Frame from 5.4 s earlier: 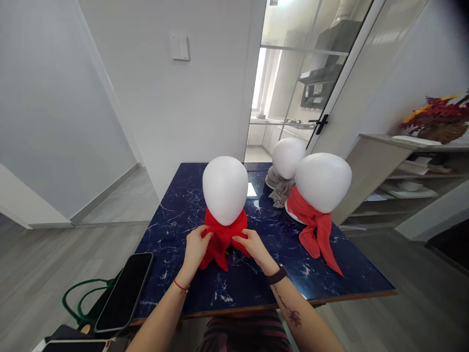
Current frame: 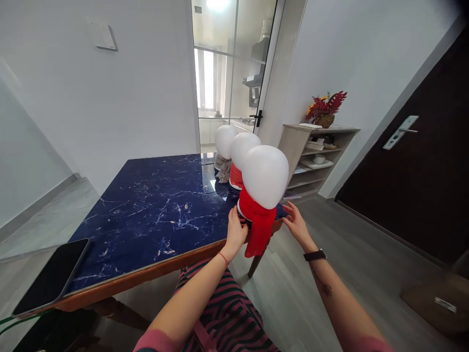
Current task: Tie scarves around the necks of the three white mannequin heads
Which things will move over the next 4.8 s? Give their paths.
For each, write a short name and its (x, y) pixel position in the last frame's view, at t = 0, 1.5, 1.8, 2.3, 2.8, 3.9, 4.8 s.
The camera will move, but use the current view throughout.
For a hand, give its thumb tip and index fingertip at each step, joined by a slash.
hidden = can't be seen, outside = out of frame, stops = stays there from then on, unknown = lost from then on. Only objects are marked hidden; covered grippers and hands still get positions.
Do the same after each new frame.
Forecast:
right hand: (282, 217)/(286, 204) (175, 251)/(174, 241) (175, 252)/(174, 242) (176, 252)/(174, 242) (175, 252)/(174, 242) (176, 253)/(174, 245) (187, 251)/(183, 243)

